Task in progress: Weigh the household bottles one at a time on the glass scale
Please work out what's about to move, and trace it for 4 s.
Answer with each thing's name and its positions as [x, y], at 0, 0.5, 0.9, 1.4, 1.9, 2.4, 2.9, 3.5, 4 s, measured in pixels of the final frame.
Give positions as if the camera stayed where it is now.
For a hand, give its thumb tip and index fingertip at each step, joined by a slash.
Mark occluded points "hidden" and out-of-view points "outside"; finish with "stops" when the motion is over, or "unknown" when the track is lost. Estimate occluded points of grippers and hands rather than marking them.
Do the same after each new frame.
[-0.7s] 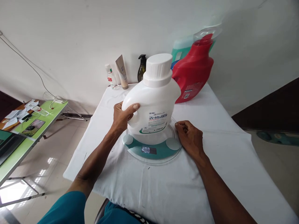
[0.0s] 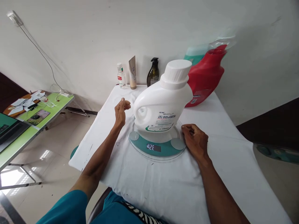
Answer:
left hand: [123, 98]/[130, 107] [127, 106]/[130, 115] [128, 107]/[129, 115] [130, 107]/[129, 116] [131, 107]/[131, 115] [132, 108]/[131, 115] [132, 109]/[132, 115] [132, 109]/[132, 115] [127, 100]/[135, 104]

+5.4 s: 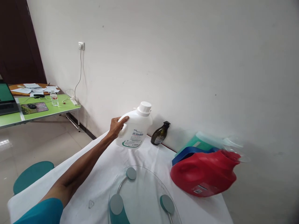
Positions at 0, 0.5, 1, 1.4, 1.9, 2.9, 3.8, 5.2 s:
white detergent jug: [135, 128] [132, 123] stops
dark olive pump bottle: [160, 134] [160, 134] [160, 134] [160, 134] [165, 132] [166, 136] [154, 186] [153, 186]
left hand: [129, 117]/[120, 125] [128, 113]/[120, 120] [125, 109]/[121, 117] [167, 140]/[161, 134] [170, 134]/[163, 127] [175, 146]/[168, 137] [164, 216]/[157, 189] [120, 156]/[125, 161]

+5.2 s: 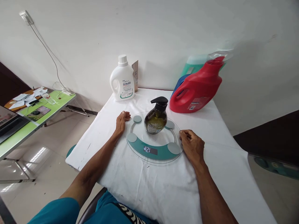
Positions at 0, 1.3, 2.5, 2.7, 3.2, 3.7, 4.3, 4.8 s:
dark olive pump bottle: [156, 118] [156, 118] [156, 118] [156, 118] [157, 118] [157, 112] [144, 78] [144, 79]
left hand: [123, 111]/[130, 114] [125, 111]/[131, 116] [127, 111]/[131, 112] [133, 112]/[136, 109] [165, 131]/[155, 108] [168, 116]/[157, 107] [151, 81]/[144, 77] [150, 83]/[142, 77]

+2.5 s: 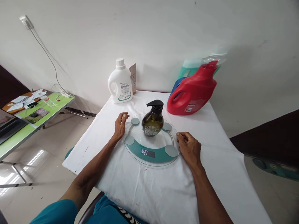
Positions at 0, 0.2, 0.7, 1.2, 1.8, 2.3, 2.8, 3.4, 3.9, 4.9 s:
dark olive pump bottle: [153, 121] [153, 121] [154, 121] [154, 114] [142, 81] [141, 82] stops
red detergent jug: [193, 92] [193, 92] [193, 92] [193, 92] [193, 92] [193, 92] [193, 92] [194, 93] [189, 91] [155, 115]
left hand: [124, 114]/[129, 114] [130, 115]/[133, 111] [161, 133]/[152, 110] [164, 119]/[154, 110] [148, 84]/[142, 80] [148, 85]/[140, 79] [168, 82]/[161, 74] [199, 90]/[185, 94] [196, 85]/[181, 90] [152, 116]/[138, 120]

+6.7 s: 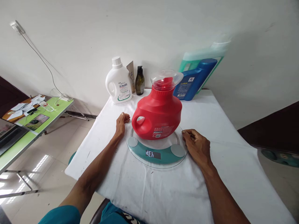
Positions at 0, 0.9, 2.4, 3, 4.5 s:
red detergent jug: [157, 113] [157, 113] [155, 122] [147, 102] [147, 83]
left hand: [122, 112]/[129, 118] [123, 113]/[130, 119] [142, 111]/[142, 118] [137, 88]/[128, 105] [147, 74]/[141, 82]
right hand: [183, 132]/[182, 135] [183, 131]/[182, 135] [185, 131]/[183, 135] [188, 129]/[184, 135] [188, 128]/[185, 136]

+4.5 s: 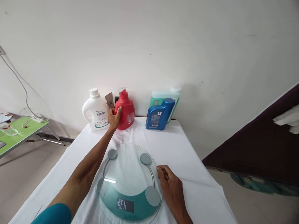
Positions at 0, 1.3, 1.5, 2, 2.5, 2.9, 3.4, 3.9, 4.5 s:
blue motor oil bottle: [159, 115] [158, 116] [151, 117] [125, 146] [127, 152] [130, 153] stops
left hand: [121, 107]/[117, 112] [161, 119]/[154, 113] [154, 121]/[147, 114] [119, 160]/[116, 143] [121, 171]/[120, 149] [95, 146]/[112, 146] [87, 141]/[101, 146] [90, 142]/[102, 147] [91, 142]/[103, 147]
right hand: [158, 166]/[157, 174] [159, 166]/[157, 173] [158, 166]/[157, 173] [155, 170]/[155, 173] [155, 172]/[155, 174] stops

